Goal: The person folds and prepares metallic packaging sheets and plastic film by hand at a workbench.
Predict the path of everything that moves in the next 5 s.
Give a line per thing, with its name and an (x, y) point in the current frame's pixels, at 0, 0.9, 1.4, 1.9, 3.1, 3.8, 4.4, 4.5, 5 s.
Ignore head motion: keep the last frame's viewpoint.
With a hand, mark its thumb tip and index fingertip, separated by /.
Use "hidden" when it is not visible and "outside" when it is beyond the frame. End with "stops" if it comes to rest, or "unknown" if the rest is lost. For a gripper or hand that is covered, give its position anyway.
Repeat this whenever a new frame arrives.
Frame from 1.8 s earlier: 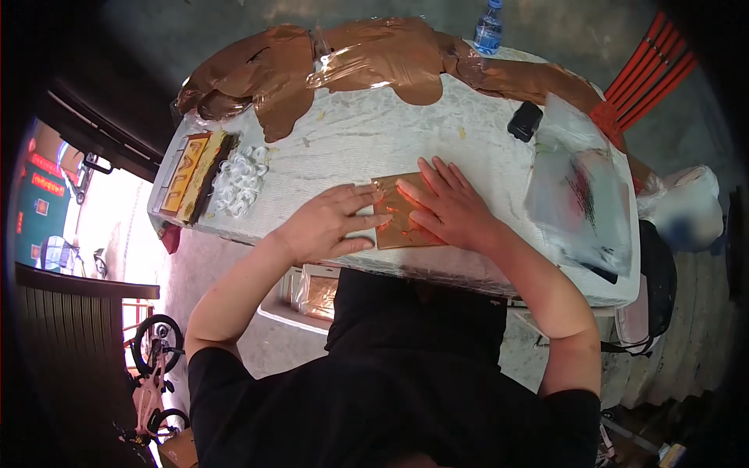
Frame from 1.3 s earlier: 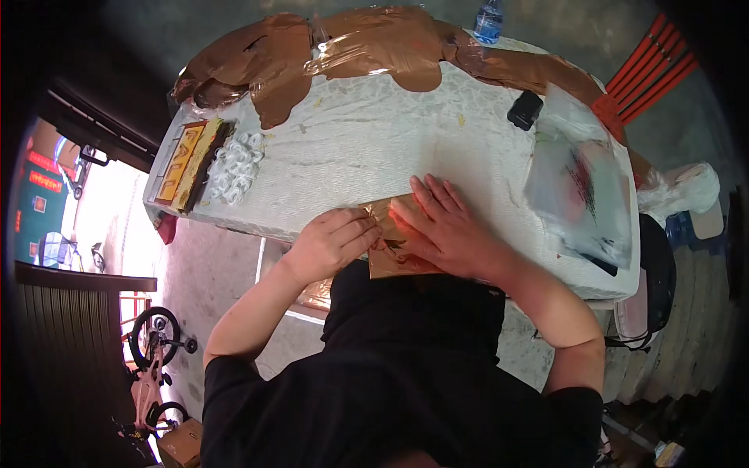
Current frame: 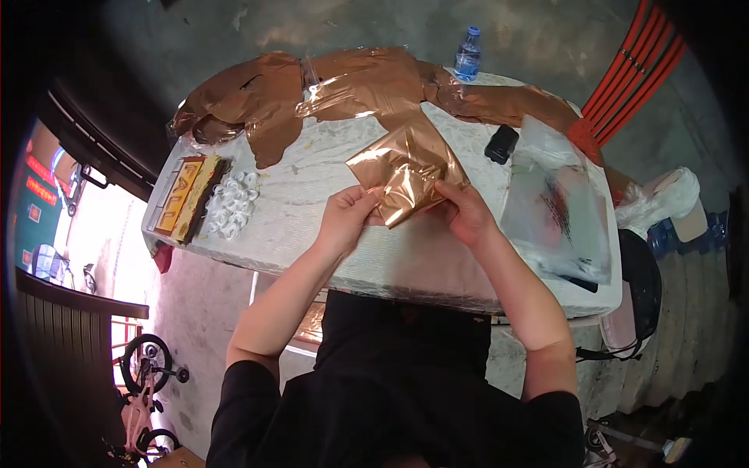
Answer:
folded copper foil sheet: (407, 168) (402, 173) (390, 176) (393, 175) (429, 162) (425, 165) (471, 142) (462, 145) (445, 155)
grey cardboard backing card: (179, 195) (179, 195) (179, 195) (179, 195) (179, 195) (177, 193) (341, 197) (357, 210) (350, 215)
grey cardboard backing card: hidden hidden hidden hidden hidden hidden (339, 195) (356, 208) (350, 212)
left hand: (378, 188)/(380, 201) (372, 206)/(378, 204) (360, 204)/(362, 201) (366, 204)/(373, 203) (197, 204)/(192, 203) (191, 191)/(186, 192) (291, 169)/(294, 179) (311, 177)/(309, 184) (270, 179)/(269, 173)
right hand: (441, 177)/(430, 172) (445, 182)/(428, 171) (440, 194)/(432, 193) (442, 186)/(432, 186) (433, 193)/(430, 188) (430, 196)/(427, 192) (466, 177)/(464, 173) (460, 180)/(458, 175) (447, 188)/(444, 185)

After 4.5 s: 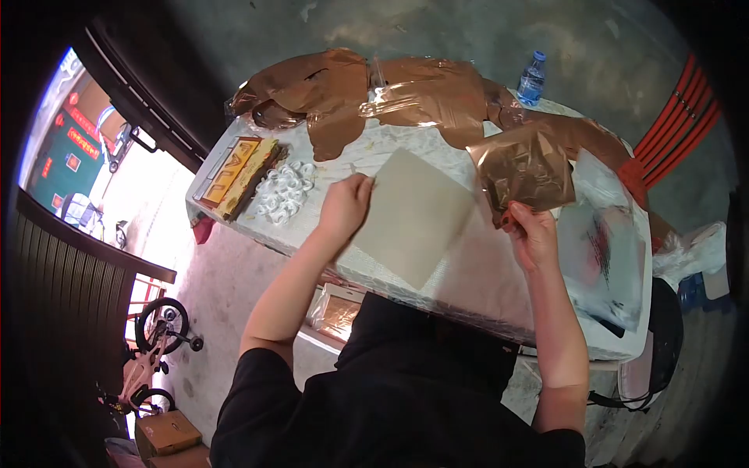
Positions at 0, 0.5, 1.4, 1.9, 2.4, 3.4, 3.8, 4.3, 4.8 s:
folded copper foil sheet: (522, 171) (504, 178) (505, 177) (495, 178) (498, 178) (454, 193) (449, 223) (458, 226) (460, 227)
grey cardboard backing card: (411, 219) (404, 222) (404, 222) (404, 222) (404, 222) (445, 245) (452, 230) stops
grey cardboard backing card: (411, 216) (404, 219) (393, 200) (234, 168) stops
left hand: (370, 178)/(367, 184) (328, 173)/(327, 166) (358, 173)/(354, 173) (204, 167)/(197, 164) (315, 166)/(309, 162) (411, 264)/(409, 243) (372, 244)/(380, 231) (450, 250)/(463, 214) (454, 246)/(461, 217)
right hand: (515, 205)/(513, 201) (502, 211)/(499, 208) (501, 212)/(498, 207) (494, 214)/(492, 213) (497, 212)/(495, 212) (472, 215)/(467, 218) (467, 235)/(473, 239) (473, 240)/(479, 247) (471, 241)/(483, 194)

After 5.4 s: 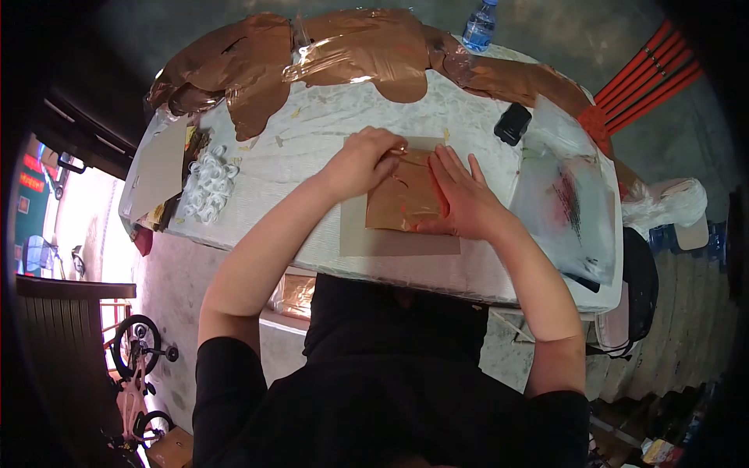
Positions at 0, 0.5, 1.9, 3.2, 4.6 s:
folded copper foil sheet: (405, 191) (408, 195) (449, 202) (459, 204) (450, 202)
left hand: (395, 163)/(402, 144) (395, 147)/(393, 146) (442, 241)/(461, 181) (467, 145)/(467, 141) (447, 160)/(437, 163)
right hand: (420, 229)/(437, 155) (420, 233)/(432, 155) (450, 193)/(456, 162) (442, 209)/(465, 164) (439, 211)/(462, 163)

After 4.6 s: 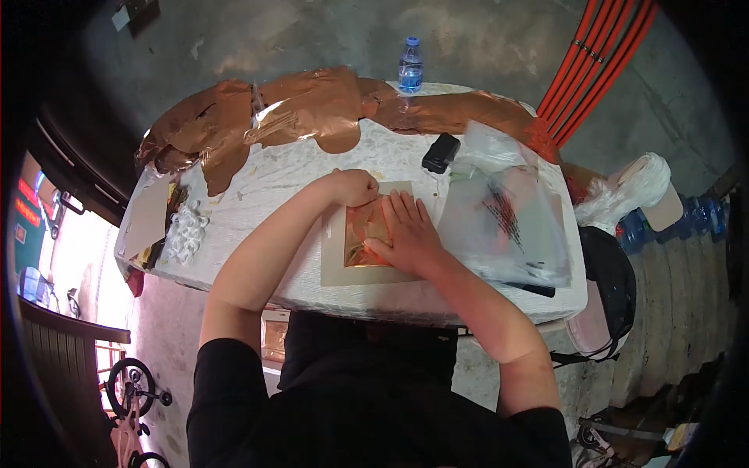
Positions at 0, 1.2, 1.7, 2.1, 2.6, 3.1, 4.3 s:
folded copper foil sheet: (373, 232) (372, 233) (355, 232) stops
clear plastic bag with printed warning: hidden hidden hidden hidden (506, 215) (265, 230) (230, 238)
left hand: (376, 197)/(371, 202) (353, 256)/(365, 197) (325, 241)/(327, 190) (476, 244)/(490, 227) (481, 230)/(488, 224) (241, 249)/(245, 237) (283, 242)/(284, 236)
right hand: (370, 243)/(388, 197) (369, 253)/(386, 198) (366, 253)/(388, 197) (384, 234)/(387, 198) (379, 238)/(384, 198) (369, 252)/(386, 197) (374, 246)/(385, 198)

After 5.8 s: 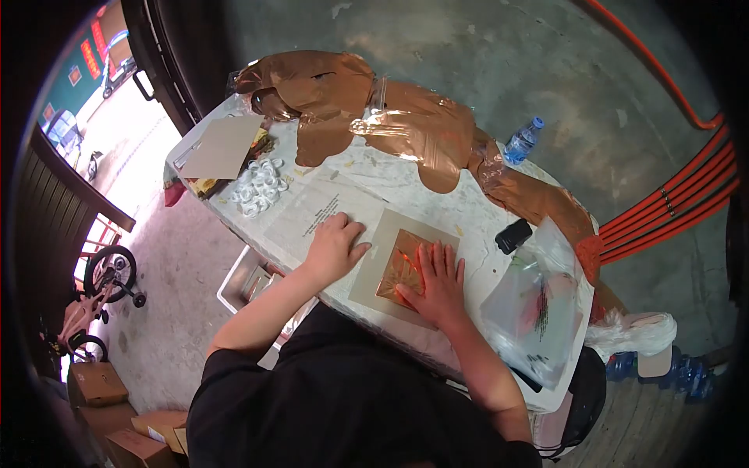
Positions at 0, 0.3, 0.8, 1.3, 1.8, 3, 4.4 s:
clear plastic bag with printed warning: (321, 218) (322, 218) (326, 225) (329, 231) (332, 234) (338, 234) (341, 233)
left hand: (363, 245)/(359, 230) (362, 239)/(355, 232) (365, 242)/(361, 235) (367, 263)/(375, 246) (375, 264)/(375, 248) (379, 268)/(368, 263) (379, 290)/(388, 243)

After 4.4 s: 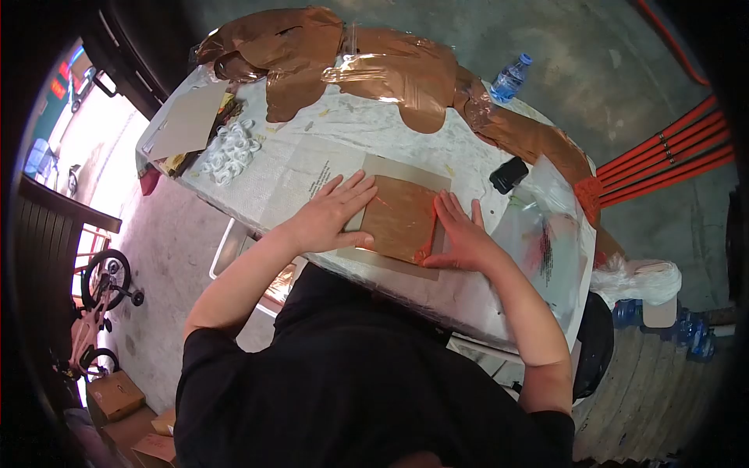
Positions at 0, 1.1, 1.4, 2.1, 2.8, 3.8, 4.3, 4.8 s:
folded copper foil sheet: (400, 219) (405, 223) (392, 220) (364, 207) (388, 204) (379, 198) stops
grey cardboard backing card: (399, 216) (400, 218) (387, 213) (359, 201) (385, 195) (376, 191) stops
clear plastic bag with printed warning: (321, 185) (335, 190) (338, 190) (348, 193) (383, 194) (375, 190) stops
left hand: (369, 242)/(373, 190) (386, 249)/(392, 192) (393, 247)/(396, 191) (384, 233)/(380, 186) (369, 258)/(394, 229) (391, 284)/(408, 259) stops

